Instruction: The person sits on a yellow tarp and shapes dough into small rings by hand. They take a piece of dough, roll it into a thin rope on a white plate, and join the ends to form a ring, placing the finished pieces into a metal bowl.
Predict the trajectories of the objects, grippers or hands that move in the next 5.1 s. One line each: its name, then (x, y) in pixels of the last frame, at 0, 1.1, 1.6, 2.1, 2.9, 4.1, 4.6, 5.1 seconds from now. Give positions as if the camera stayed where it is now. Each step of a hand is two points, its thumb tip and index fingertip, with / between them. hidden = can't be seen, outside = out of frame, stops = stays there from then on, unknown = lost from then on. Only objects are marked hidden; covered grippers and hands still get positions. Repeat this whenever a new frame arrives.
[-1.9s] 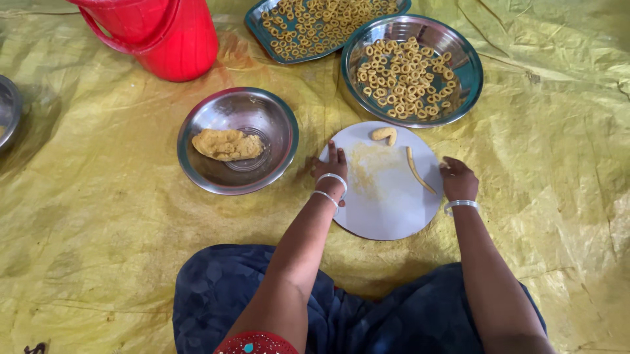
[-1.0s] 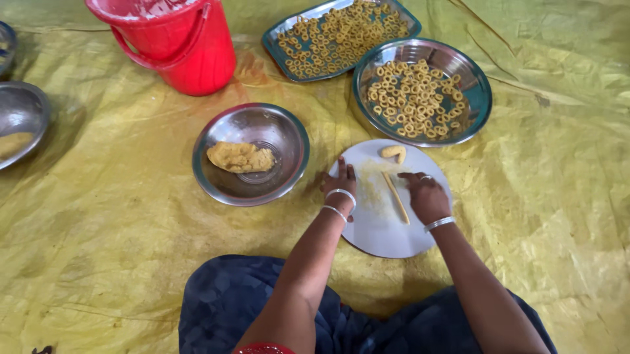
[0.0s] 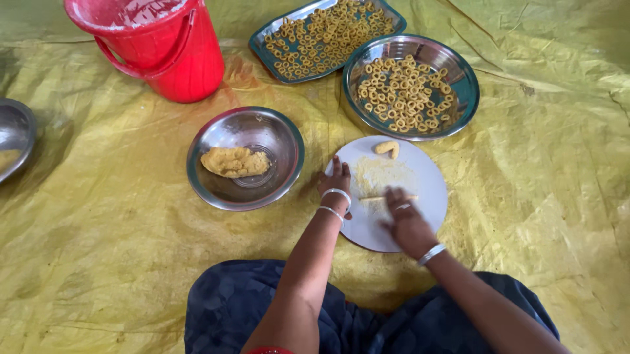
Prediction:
thin yellow dough rope: (389, 198) (389, 199) (390, 202) (392, 196) (386, 181) (390, 180) (393, 196) (392, 199)
left hand: (348, 219)/(344, 163) (347, 218)/(344, 162) (346, 214)/(341, 164) (347, 216)/(340, 164) (344, 220)/(342, 161) (349, 216)/(340, 163) (339, 196)/(330, 171) (337, 194)/(330, 174)
right hand: (382, 220)/(391, 191) (368, 217)/(389, 184) (371, 224)/(390, 192) (384, 224)/(405, 193) (377, 193)/(394, 164) (384, 192)/(406, 164) (398, 222)/(416, 189) (393, 230)/(416, 198)

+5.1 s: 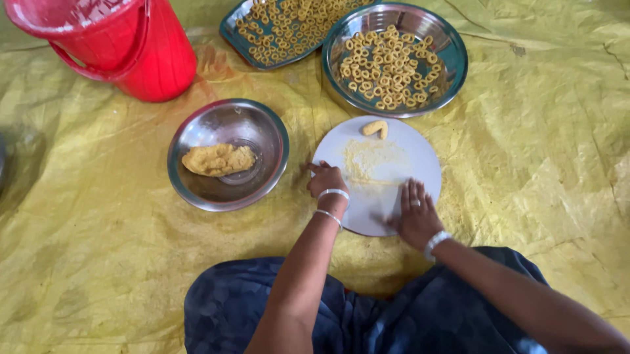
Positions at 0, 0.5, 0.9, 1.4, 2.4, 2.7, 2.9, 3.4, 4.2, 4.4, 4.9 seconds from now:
thin yellow dough rope: (385, 183) (389, 172) (389, 161) (389, 163) (385, 171) (382, 177) (382, 167) (383, 167) (382, 179) (387, 163) (389, 169)
left hand: (327, 182)/(319, 162) (326, 182)/(319, 163) (327, 182)/(319, 162) (328, 180)/(319, 161) (330, 190)/(319, 162) (331, 190)/(318, 162) (334, 196)/(319, 163) (330, 180)/(322, 160) (335, 188)/(316, 164) (327, 175)/(316, 160) (340, 203)/(321, 157)
right hand: (387, 214)/(408, 181) (402, 205)/(424, 174) (392, 186)/(418, 153) (387, 199)/(408, 170) (347, 198)/(352, 160) (348, 207)/(349, 169) (343, 193)/(348, 155) (345, 187)/(347, 154) (365, 218)/(381, 181) (373, 188)/(392, 155) (373, 202)/(393, 168)

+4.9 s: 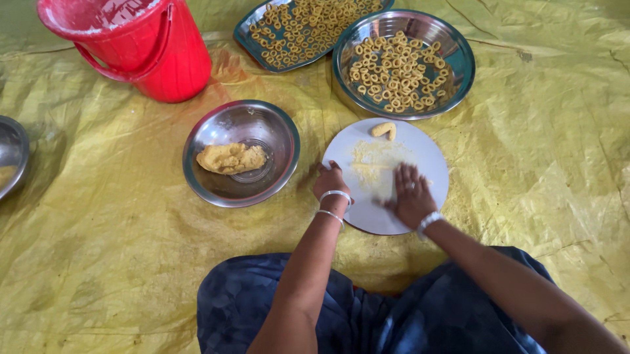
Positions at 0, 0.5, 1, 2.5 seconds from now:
thin yellow dough rope: (396, 167) (396, 170) (385, 180) (399, 154)
right hand: (380, 200)/(400, 167) (401, 174)/(420, 144) (383, 178)/(407, 144) (394, 161)/(420, 133)

